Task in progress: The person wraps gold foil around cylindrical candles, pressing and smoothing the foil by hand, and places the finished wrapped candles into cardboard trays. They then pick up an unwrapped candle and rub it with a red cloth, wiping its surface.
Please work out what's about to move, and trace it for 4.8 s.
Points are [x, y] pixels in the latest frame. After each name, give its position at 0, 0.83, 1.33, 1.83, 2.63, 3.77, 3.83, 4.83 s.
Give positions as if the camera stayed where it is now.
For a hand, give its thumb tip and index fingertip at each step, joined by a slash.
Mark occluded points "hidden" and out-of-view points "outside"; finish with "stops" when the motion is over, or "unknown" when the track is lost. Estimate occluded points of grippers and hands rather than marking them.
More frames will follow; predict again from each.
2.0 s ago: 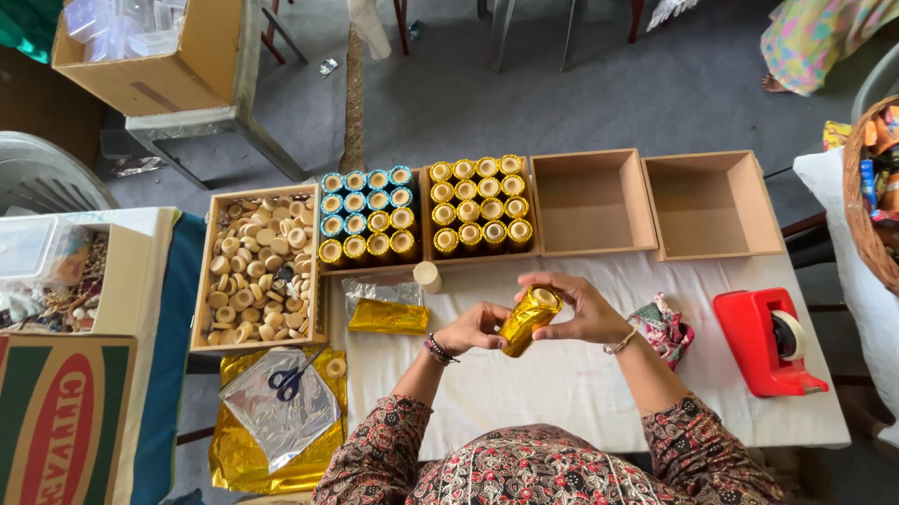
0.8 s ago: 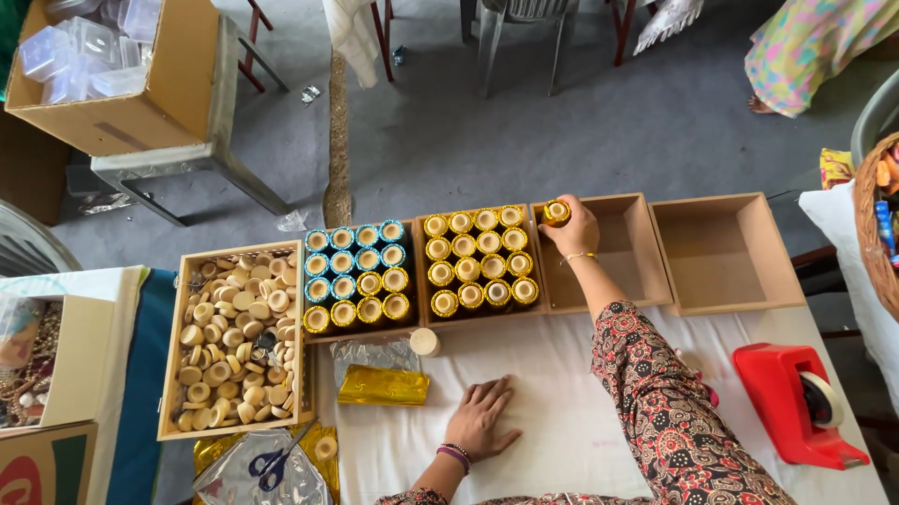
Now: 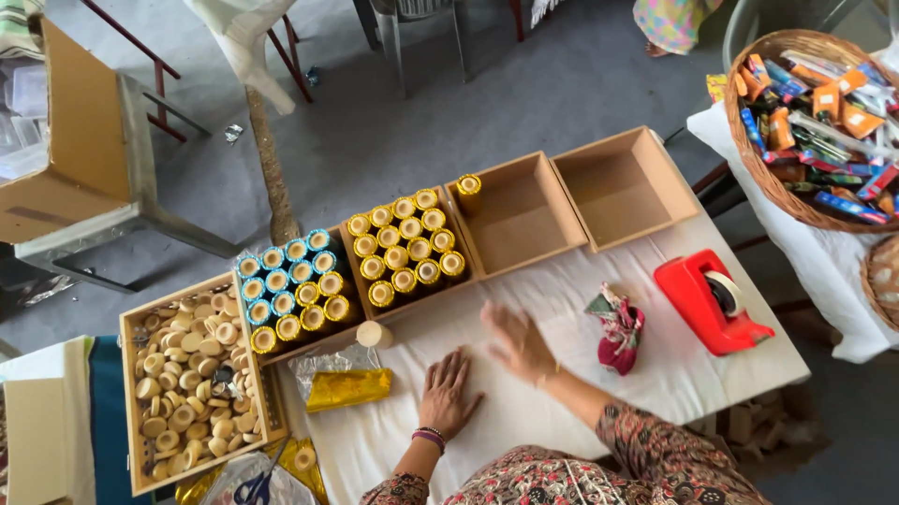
gold and silver foil sheet: [346, 383] [346, 383] [346, 383] [366, 377] [450, 402] [244, 435] [240, 437] [462, 362]
gold and silver foil sheet: [334, 366] [334, 366] [334, 366] [349, 369] [469, 403] [340, 409] [343, 407] [334, 398]
red patterned cloth: [617, 331] [630, 338] [616, 349] [582, 342] stops
left hand: [483, 397]/[466, 356] [233, 415]/[192, 423] outside [358, 391]/[348, 388] [447, 444]/[445, 429] [223, 448]/[215, 453] [223, 451]/[215, 459] [470, 396]/[444, 379]
right hand: [486, 349]/[486, 313] [630, 339]/[643, 311] [630, 332]/[628, 315] [499, 377]/[493, 363] [493, 380]/[498, 339] [377, 380]/[362, 370] [379, 378]/[364, 365] [518, 366]/[524, 351]

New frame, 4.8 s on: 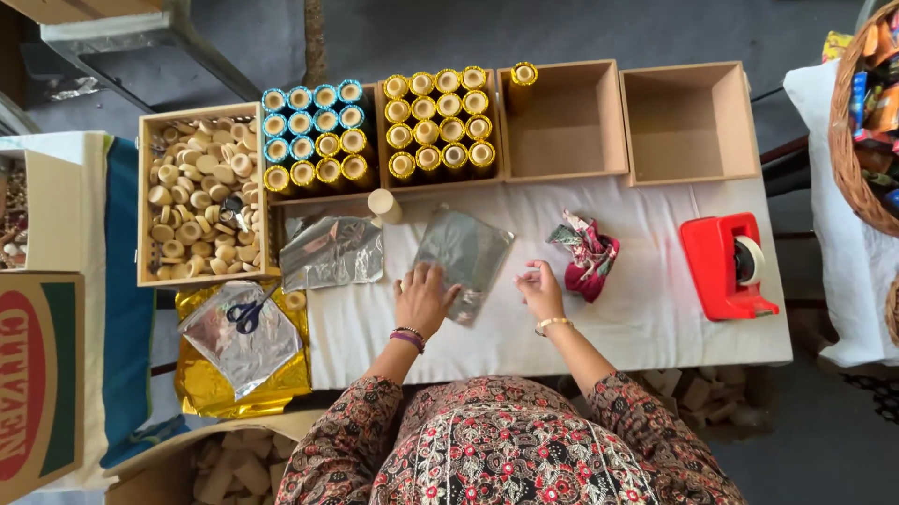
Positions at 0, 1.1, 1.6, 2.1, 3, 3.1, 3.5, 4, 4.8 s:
cylindrical candle: [384, 206] [384, 206] [432, 233] [468, 272] [473, 265] [475, 264] [475, 264] [491, 258] [491, 257]
gold and silver foil sheet: [462, 261] [493, 248] [490, 249] [487, 244] [495, 238] stops
left hand: [462, 294]/[441, 273] [431, 253]/[412, 219] [442, 242]/[425, 219] [457, 318]/[455, 297] [460, 288]/[461, 280] [460, 278]/[461, 270] [460, 263]/[461, 257] [458, 258]/[459, 253] [455, 257]/[455, 251]
right hand: [515, 280]/[525, 268] [496, 298]/[499, 262] [486, 296]/[492, 253] [480, 287]/[471, 258] [483, 280]/[470, 253] [484, 276]/[470, 251] [483, 279]/[478, 250] [575, 254]/[578, 234] [782, 312]/[793, 305]

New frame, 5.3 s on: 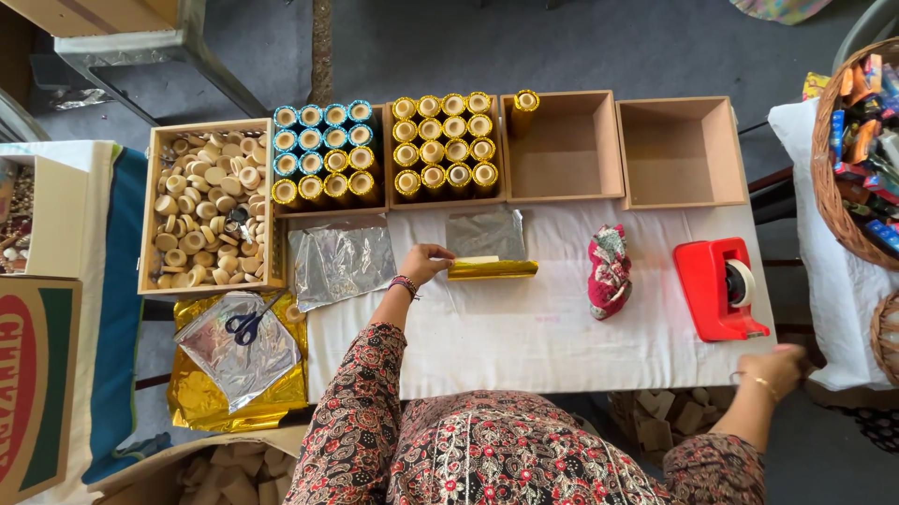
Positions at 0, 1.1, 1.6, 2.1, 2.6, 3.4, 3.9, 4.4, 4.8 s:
cylindrical candle: [486, 265] [479, 270] [484, 271] [490, 272] [488, 270] [491, 262] [490, 253] [491, 245] [483, 235]
left hand: [451, 263]/[452, 257] [456, 266]/[457, 259] [457, 267]/[459, 260] [458, 268]/[459, 261] [454, 266]/[455, 260] [429, 254]/[448, 238] [428, 250]/[442, 228] [459, 271]/[457, 244] [454, 253]/[454, 230]
right hand: [744, 357]/[777, 352] [470, 265]/[466, 267] [465, 268]/[466, 262] [474, 251]/[471, 247] [470, 271]/[461, 258] [471, 267]/[461, 259] [471, 252]/[463, 248] [469, 239]/[462, 238] [470, 249]/[463, 232]

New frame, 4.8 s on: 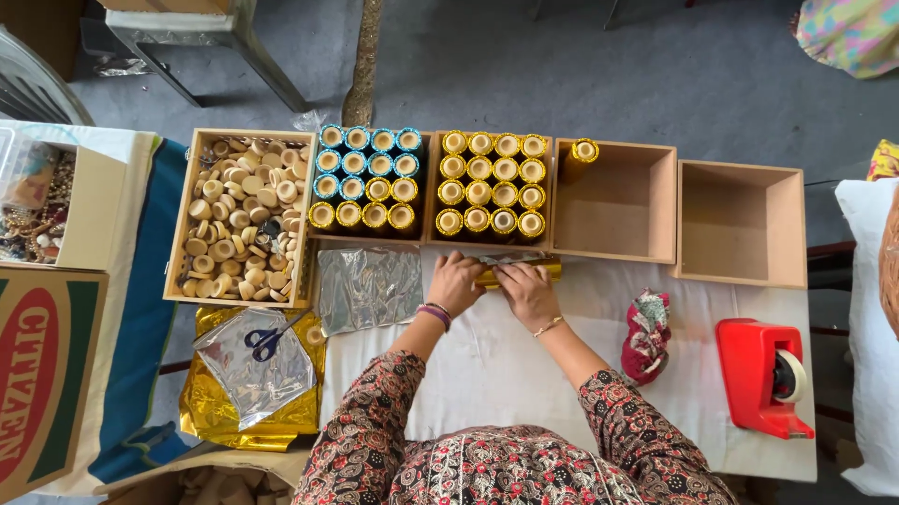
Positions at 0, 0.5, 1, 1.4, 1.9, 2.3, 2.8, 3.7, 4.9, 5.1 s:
cylindrical candle: [515, 274] [514, 267] [501, 275] [506, 277] [519, 286] [528, 314] [534, 365] [535, 367] [546, 360] [536, 368]
gold and silver foil sheet: [515, 271] [514, 267] [501, 275] [506, 277] [519, 286] [528, 314] [534, 365] [532, 367] [546, 360] [536, 368]
left hand: [482, 288]/[485, 264] [480, 294]/[479, 264] [480, 290]/[481, 261] [478, 295]/[473, 276] [500, 328]/[497, 313] [514, 365]/[515, 343] [510, 388]/[508, 331] [528, 367]/[518, 344] [520, 360]/[518, 344] [520, 363]/[530, 336]
right hand: [500, 287]/[495, 269] [503, 271]/[493, 251] [498, 271]/[494, 265] [526, 304]/[536, 284] [516, 328]/[521, 299] [524, 356]/[527, 321] [536, 383]/[548, 346] [528, 387]/[551, 350] [538, 377]/[559, 346] [538, 383]/[555, 357]

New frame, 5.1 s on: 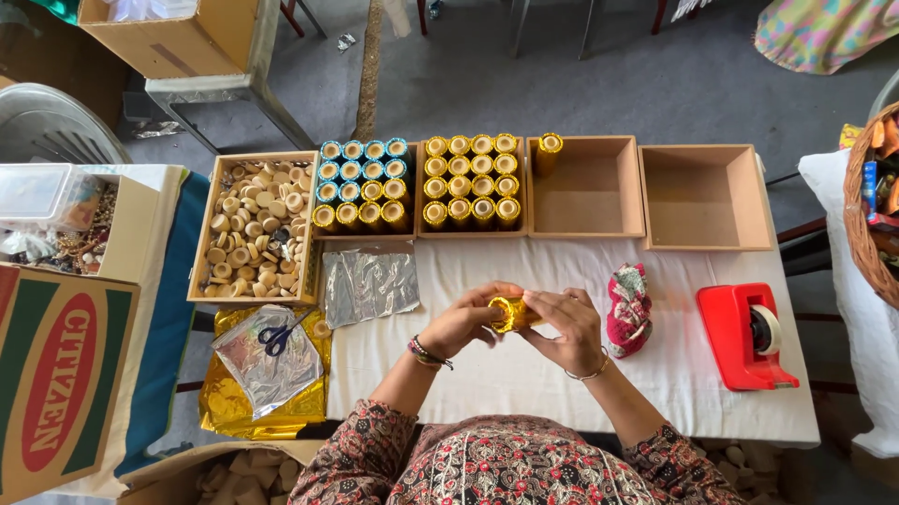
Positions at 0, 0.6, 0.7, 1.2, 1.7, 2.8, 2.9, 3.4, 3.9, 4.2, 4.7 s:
cylindrical candle: [515, 313] [507, 309] [505, 306] [498, 295] [487, 293] [494, 305] stops
gold and silver foil sheet: [515, 313] [507, 309] [505, 306] [498, 295] [487, 293] [494, 305] stops
left hand: [501, 311]/[509, 289] [500, 302]/[512, 290] [496, 298]/[508, 287] [272, 279]/[262, 278] [292, 271]/[283, 258] [300, 279]/[296, 273] [285, 280]/[282, 273] [294, 268]/[293, 260] [310, 264]/[302, 261] [292, 271]/[295, 271] [278, 262]/[273, 258]
right hand: [518, 327]/[528, 295] [509, 325]/[516, 293] [507, 325]/[513, 291] [495, 314]/[504, 282] [485, 312]/[494, 277] [491, 324]/[499, 289] stops

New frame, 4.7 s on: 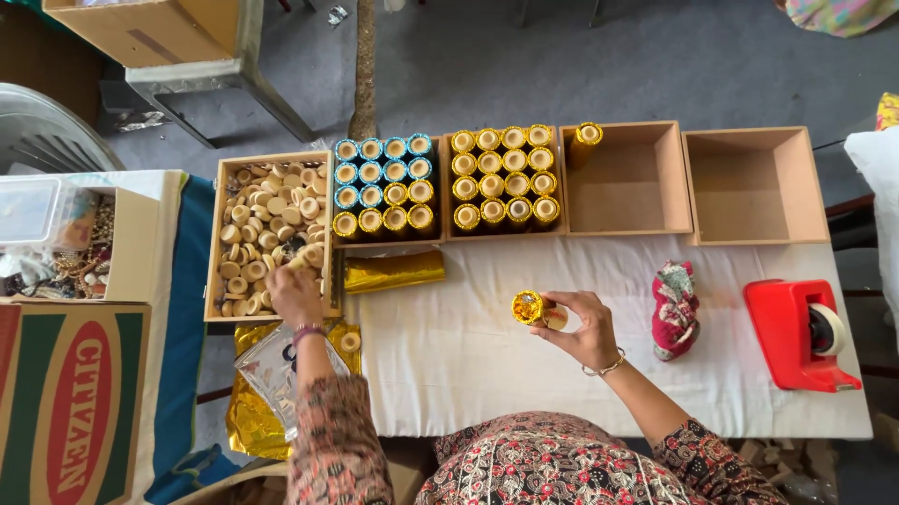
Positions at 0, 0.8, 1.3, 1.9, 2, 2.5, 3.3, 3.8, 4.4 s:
cylindrical candle: [538, 310] [547, 316] [552, 326] [569, 300] [578, 287] [622, 181] [620, 150] [620, 137] [617, 139]
gold and silver foil sheet: [538, 310] [547, 316] [552, 326] [569, 300] [578, 287] [622, 181] [620, 150] [620, 137] [617, 139]
round wooden cap: [296, 265] [532, 315] [543, 325] [570, 298] [579, 285] [624, 177] [622, 144] [621, 134] [618, 136]
left hand: [299, 272]/[293, 267] [532, 316]/[537, 297] [549, 326]/[562, 308] [545, 295]/[549, 273] [537, 296]/[528, 273] [521, 362]/[502, 295] [529, 361]/[509, 294] stops
right hand: [534, 331]/[544, 295] [545, 336]/[560, 305] [556, 342]/[568, 311] [563, 321]/[580, 290] [568, 309]/[586, 279] [603, 195]/[632, 176] [602, 161]/[628, 142] [604, 157]/[597, 132] [595, 156]/[587, 137]

